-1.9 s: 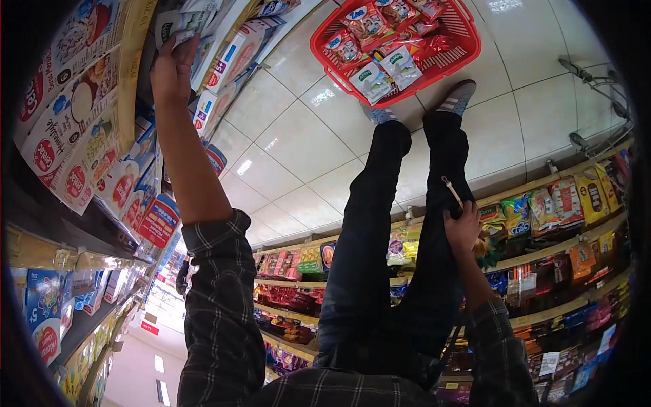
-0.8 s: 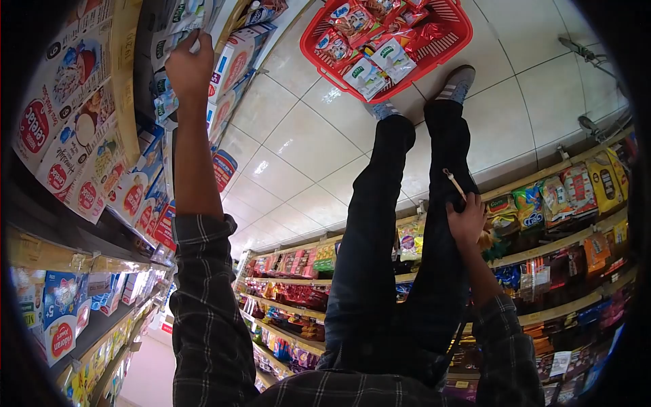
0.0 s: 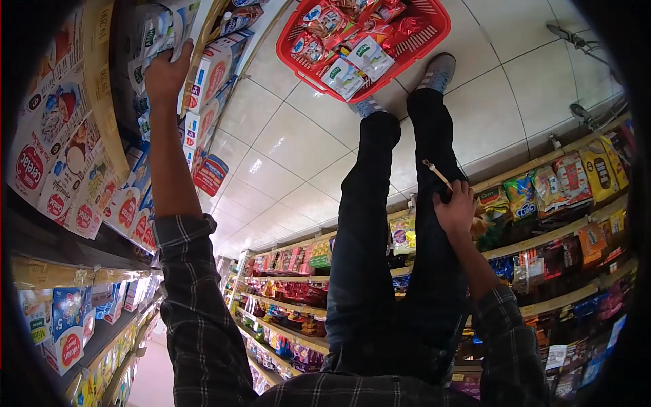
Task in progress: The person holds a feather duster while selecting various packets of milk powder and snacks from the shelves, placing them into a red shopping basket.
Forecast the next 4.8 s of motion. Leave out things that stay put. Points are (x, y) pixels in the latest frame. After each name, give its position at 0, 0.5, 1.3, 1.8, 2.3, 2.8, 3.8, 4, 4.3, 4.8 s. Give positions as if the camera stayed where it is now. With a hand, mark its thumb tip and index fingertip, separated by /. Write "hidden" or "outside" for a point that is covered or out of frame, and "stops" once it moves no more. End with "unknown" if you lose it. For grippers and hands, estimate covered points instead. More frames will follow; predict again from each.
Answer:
green and tan feather duster: (474, 219) (480, 215) (552, 165) hidden outside outside outside (207, 402) (387, 206) (417, 162)
white and green milk powder packet: (370, 58) (370, 58) (252, 243) outside outside outside (190, 397) (196, 377) (199, 319) (131, 94)
left hand: (191, 42)/(171, 50) (310, 69)/(306, 67) (222, 245)/(221, 207) outside outside outside (181, 391)/outside (183, 374)/(184, 378) (196, 328)/(191, 299) (140, 89)/(133, 89)
right hand: (439, 195)/(452, 190) (444, 192)/(456, 187) (534, 178)/(535, 153) unknown

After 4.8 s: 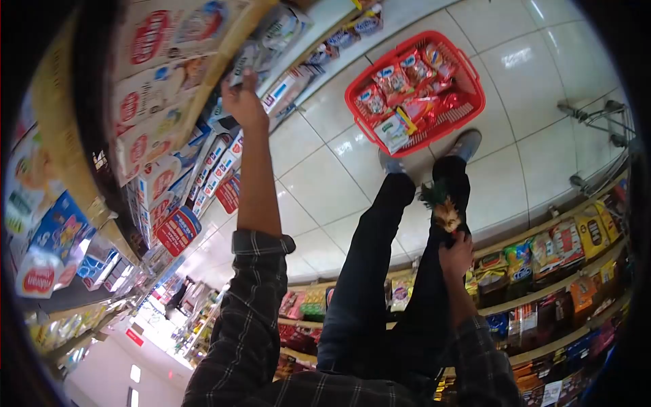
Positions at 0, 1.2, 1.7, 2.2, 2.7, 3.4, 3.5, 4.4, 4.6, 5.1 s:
green and tan feather duster: (445, 212) (452, 206) (452, 207) (455, 208) (458, 208) (387, 315) (311, 374) outside outside hidden
white and green milk powder packet: (242, 67) (273, 49) (283, 38) hidden hidden hidden hidden hidden hidden hidden
white and green milk powder packet: (393, 132) (393, 132) (393, 132) (393, 134) (398, 142) (346, 209) (342, 225) outside outside outside
left hand: (250, 69)/(240, 65) (291, 62)/(280, 54) (300, 56)/(292, 46) (389, 124)/(383, 109) (408, 141)/(402, 131) (345, 273)/(334, 227) (309, 335)/(300, 299) outside outside outside
right hand: (445, 243)/(459, 235) (452, 239)/(464, 231) (454, 238)/(465, 231) (454, 238)/(465, 231) (461, 237)/(471, 231) (455, 361)/(458, 331) outside/(408, 388) outside outside unknown

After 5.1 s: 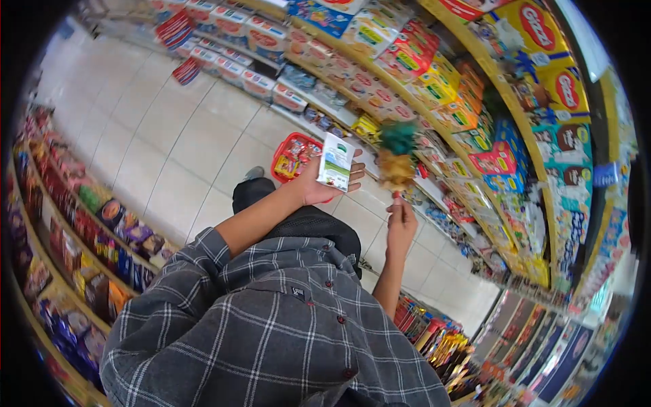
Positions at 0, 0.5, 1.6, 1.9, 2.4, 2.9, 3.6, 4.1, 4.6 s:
green and tan feather duster: (397, 163) (284, 137) (258, 205) stops
white and green milk powder packet: (336, 162) (312, 172) (355, 107) (355, 101) (353, 95) (349, 91) (339, 91) stops
left hand: (334, 151)/(358, 154) (301, 160)/(311, 157) (264, 218)/(263, 215) stops
right hand: (395, 203)/(393, 197) (324, 174)/(322, 167) (357, 109)/(361, 108) (359, 104)/(361, 102) (356, 96)/(359, 93) (348, 94)/(355, 90) (338, 98)/(347, 95) (320, 98)/(322, 95) (293, 159)/(294, 165)

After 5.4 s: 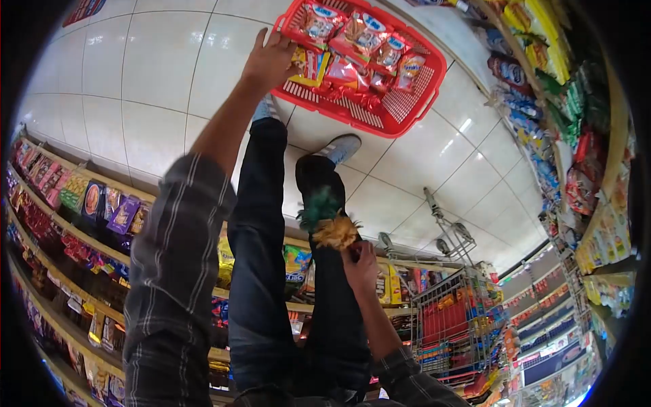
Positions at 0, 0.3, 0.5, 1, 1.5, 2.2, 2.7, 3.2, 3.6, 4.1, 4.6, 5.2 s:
green and tan feather duster: (332, 226) (339, 220) (338, 221) (433, 272) hidden hidden hidden hidden hidden hidden hidden hidden
yellow Champion drink packet: (308, 67) (306, 73) (305, 76) (295, 194) hidden hidden hidden hidden hidden hidden hidden hidden
left hand: (294, 68)/(294, 44) (298, 90)/(305, 50) (308, 86)/(314, 50) (317, 269)/(310, 208) unknown
right hand: (344, 246)/(357, 243) (347, 245)/(355, 244) (345, 246)/(354, 245) (409, 306)/(409, 293) unknown

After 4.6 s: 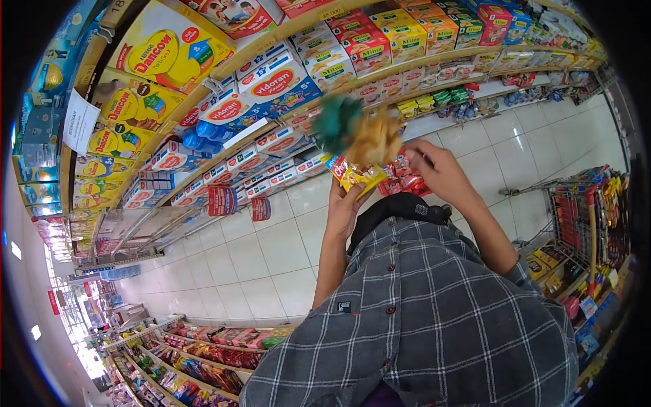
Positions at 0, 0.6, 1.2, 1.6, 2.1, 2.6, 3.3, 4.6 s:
green and tan feather duster: (364, 135) (364, 149) (384, 170) (399, 202) (404, 242) stops
yellow Champion drink packet: (355, 173) (356, 180) (407, 183) (420, 184) (387, 119) stops
left hand: (361, 184)/(355, 167) (359, 193)/(355, 176) (406, 191)/(408, 187) (421, 208)/(415, 205) (422, 241)/(416, 240) stops
right hand: (409, 156)/(404, 152) (407, 164)/(402, 161) (431, 179)/(430, 179) (421, 181)/(417, 175) (390, 119)/(388, 108) (387, 118)/(387, 101) (389, 116)/(385, 105) (401, 185)/(404, 175)

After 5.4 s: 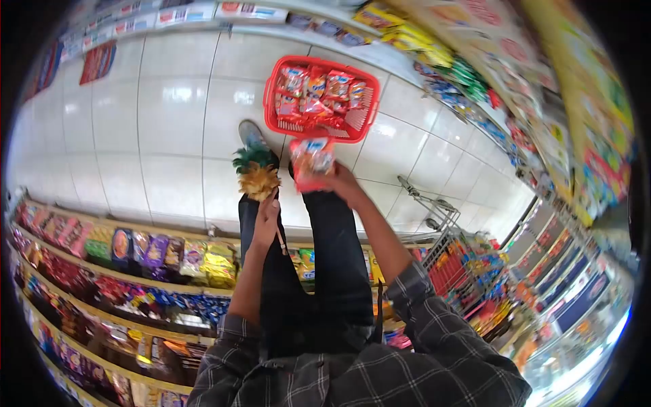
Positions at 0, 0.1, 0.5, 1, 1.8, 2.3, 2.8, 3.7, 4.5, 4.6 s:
green and tan feather duster: (258, 178) (266, 174) (349, 287) (527, 308) (532, 284) (490, 242) (449, 158) (429, 154) (517, 260) (532, 271)
red shopping basket: (321, 99) (321, 99) (321, 99) (321, 99) (321, 99) (321, 99) (321, 99) (372, 122) (473, 186) (473, 186)
red Zee milk packet: (312, 163) (296, 209) (348, 317) (352, 334) (213, 239) (197, 168) (403, 171) (373, 204) (469, 192) (494, 201)
left hand: (273, 201)/(276, 193) (283, 210)/(294, 198) (342, 360)/(366, 323) (353, 366)/(362, 338) (228, 238)/(241, 237) (225, 190)/(217, 164) (425, 176)/(411, 170) (389, 206)/(377, 195) (488, 201)/(480, 190) (515, 210)/(504, 199)
right hand: (311, 171)/(316, 161) (303, 238)/(313, 212) (385, 316)/(335, 310) (482, 329)/(475, 321) (504, 299)/(500, 290) (474, 239)/(463, 238) (435, 159)/(433, 162) (413, 150)/(410, 152) (506, 267)/(502, 261) (520, 279)/(518, 271)

